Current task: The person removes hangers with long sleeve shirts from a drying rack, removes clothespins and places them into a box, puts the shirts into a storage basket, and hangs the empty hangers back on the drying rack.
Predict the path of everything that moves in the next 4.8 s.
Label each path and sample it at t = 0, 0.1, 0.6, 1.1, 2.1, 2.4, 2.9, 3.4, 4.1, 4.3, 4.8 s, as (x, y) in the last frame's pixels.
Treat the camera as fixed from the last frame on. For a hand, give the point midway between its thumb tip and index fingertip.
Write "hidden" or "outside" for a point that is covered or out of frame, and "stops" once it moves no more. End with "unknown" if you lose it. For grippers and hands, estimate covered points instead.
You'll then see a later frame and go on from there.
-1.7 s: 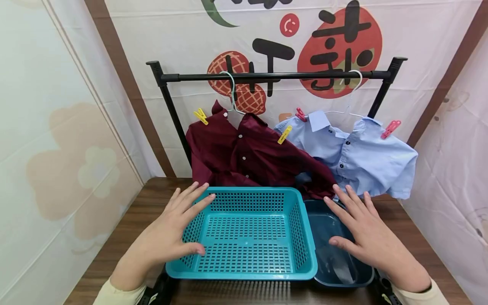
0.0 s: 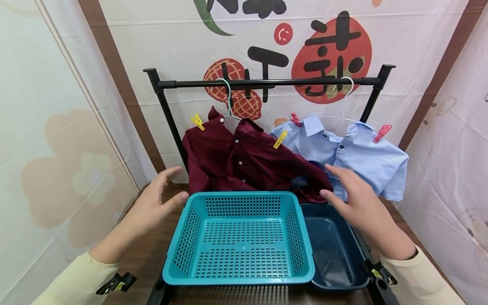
yellow clothespin: (281, 139) (281, 139) (281, 139) (281, 139) (281, 139) (281, 139) (281, 139) (281, 139) (280, 140) (281, 140) (288, 131)
left hand: (174, 180) (170, 172) (156, 144) (155, 127) (161, 121) (163, 121) (164, 126) (166, 127) stops
right hand: (312, 180) (312, 176) (308, 163) (301, 156) (283, 150) (279, 149) (277, 150) (275, 149) (275, 148) (276, 149) (284, 140)

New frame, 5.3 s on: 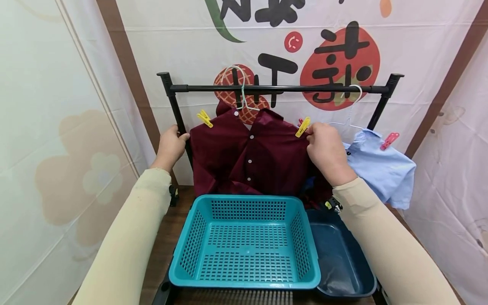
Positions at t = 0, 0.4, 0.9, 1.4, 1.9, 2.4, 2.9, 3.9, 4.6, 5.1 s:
maroon long sleeve shirt: (252, 156) (256, 149) (263, 139) (271, 126) (275, 147) (275, 168) (270, 184) (262, 211) (261, 216) (261, 215)
mint green hanger: (244, 97) (250, 84) (261, 59) (276, 37) (289, 64) (289, 100) (279, 127) (260, 168) (260, 180) (260, 180)
yellow clothespin: (303, 127) (315, 114) (333, 95) (356, 80) (362, 111) (354, 140) (340, 161) (323, 192) (324, 204) (325, 204)
yellow clothespin: (205, 119) (208, 107) (212, 89) (214, 67) (219, 92) (224, 121) (217, 148) (208, 195) (205, 204) (205, 205)
right hand: (298, 135) (309, 123) (326, 103) (348, 90) (352, 121) (345, 151) (332, 171) (316, 201) (317, 212) (317, 212)

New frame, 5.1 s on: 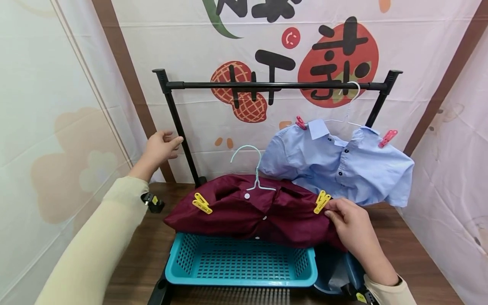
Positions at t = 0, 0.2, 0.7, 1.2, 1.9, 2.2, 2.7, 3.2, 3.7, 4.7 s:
left hand: (168, 134) (169, 139) (169, 180) (176, 209) (179, 214) (178, 210) (180, 216) stops

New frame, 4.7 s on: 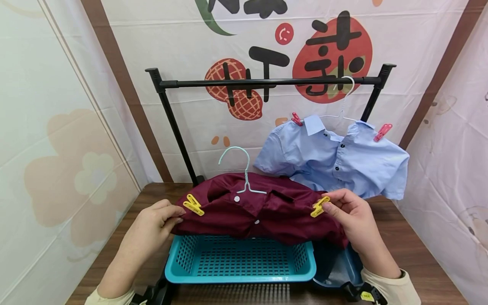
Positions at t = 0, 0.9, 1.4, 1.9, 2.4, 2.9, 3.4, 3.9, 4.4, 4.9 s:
maroon long sleeve shirt: (255, 212) (253, 208) (252, 203) (251, 202) (251, 203) (252, 204) (252, 205) (252, 205) (252, 208) (240, 214)
mint green hanger: (247, 180) (238, 170) (228, 160) (227, 159) (230, 161) (232, 162) (232, 162) (234, 162) (234, 145) (235, 147)
yellow clothespin: (320, 207) (351, 196) (354, 202) (351, 218) (330, 268) stops
yellow clothespin: (194, 205) (187, 200) (182, 195) (183, 195) (183, 195) (185, 195) stops
left hand: (174, 217) (168, 214) stops
right hand: (314, 201) (342, 192) (343, 198) (340, 215) (338, 214) (327, 213) (303, 194) (256, 184) (208, 181) (170, 183)

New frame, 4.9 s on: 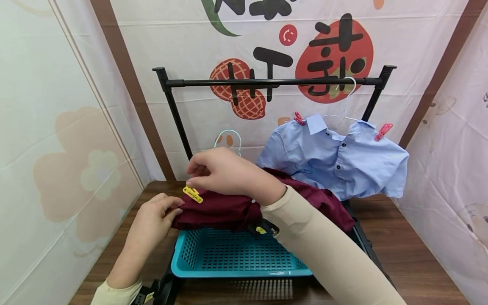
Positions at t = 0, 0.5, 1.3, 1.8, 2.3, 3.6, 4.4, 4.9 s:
maroon long sleeve shirt: (244, 210) (287, 195) (281, 195) (280, 195) (281, 195) (231, 213) (249, 204) (255, 203)
mint green hanger: (239, 146) (241, 162) (243, 163) (244, 165) (244, 165) (244, 147) (244, 165) (244, 164)
yellow clothespin: (193, 194) (194, 198) (196, 200) (193, 197) (194, 197) (204, 177) (269, 190) (302, 200)
right hand: (178, 180) (168, 186) (176, 195) (176, 198) (175, 192) (188, 181) (252, 193) (289, 203)

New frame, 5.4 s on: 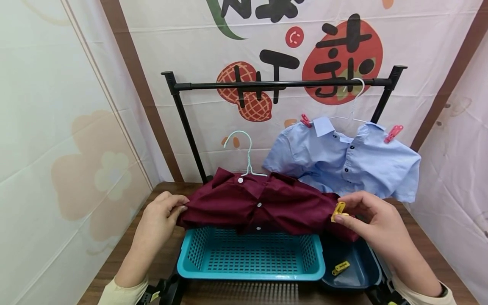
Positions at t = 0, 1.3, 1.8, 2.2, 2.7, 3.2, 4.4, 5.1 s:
maroon long sleeve shirt: (261, 204) (261, 203) (263, 205) (264, 208) (265, 209) (265, 210) (274, 205) (278, 205)
mint green hanger: (249, 164) (249, 164) (254, 168) (258, 172) (259, 173) (260, 178) (268, 169) (260, 177)
yellow clothespin: (338, 212) (356, 265) stops
left hand: (177, 204) (176, 202) (178, 203) (180, 205) (181, 208) (182, 211) (208, 193) (230, 190)
right hand: (327, 210) (343, 208) (332, 205) (318, 210) (320, 209) (321, 211) (328, 206) (322, 209)

